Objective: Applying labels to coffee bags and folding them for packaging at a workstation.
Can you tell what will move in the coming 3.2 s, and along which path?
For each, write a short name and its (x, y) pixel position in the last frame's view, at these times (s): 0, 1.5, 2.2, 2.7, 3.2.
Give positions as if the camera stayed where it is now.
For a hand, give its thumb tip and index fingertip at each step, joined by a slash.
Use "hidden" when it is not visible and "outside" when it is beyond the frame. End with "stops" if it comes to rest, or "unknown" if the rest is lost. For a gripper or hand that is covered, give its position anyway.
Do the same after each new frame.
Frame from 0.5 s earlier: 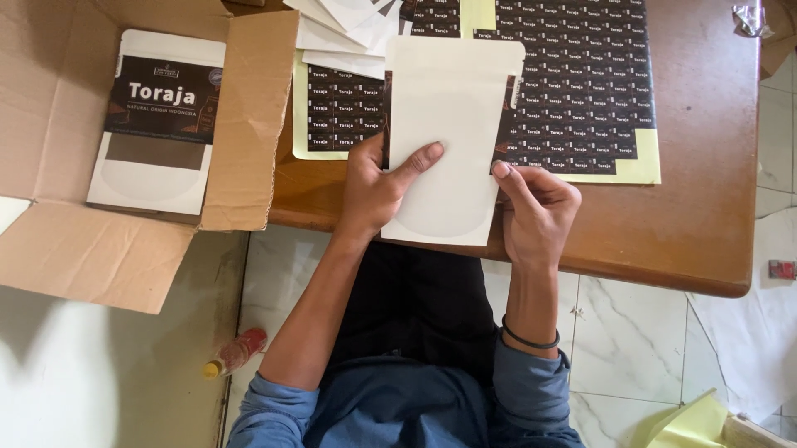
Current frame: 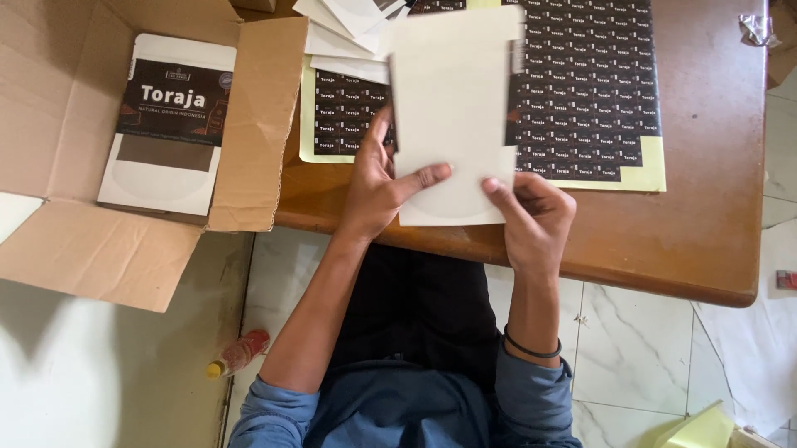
white coffee pouch with dark Toraja label: (453, 118) (419, 77) (474, 80) (456, 110) (464, 120)
left hand: (441, 169)/(404, 101) (421, 153)/(406, 125) (431, 149)/(423, 117) (455, 171)/(438, 140) (458, 174)/(441, 132)
right hand: (481, 180)/(490, 177) (470, 173)/(529, 129) (498, 159)/(493, 157) (471, 163)/(485, 166) (465, 173)/(471, 164)

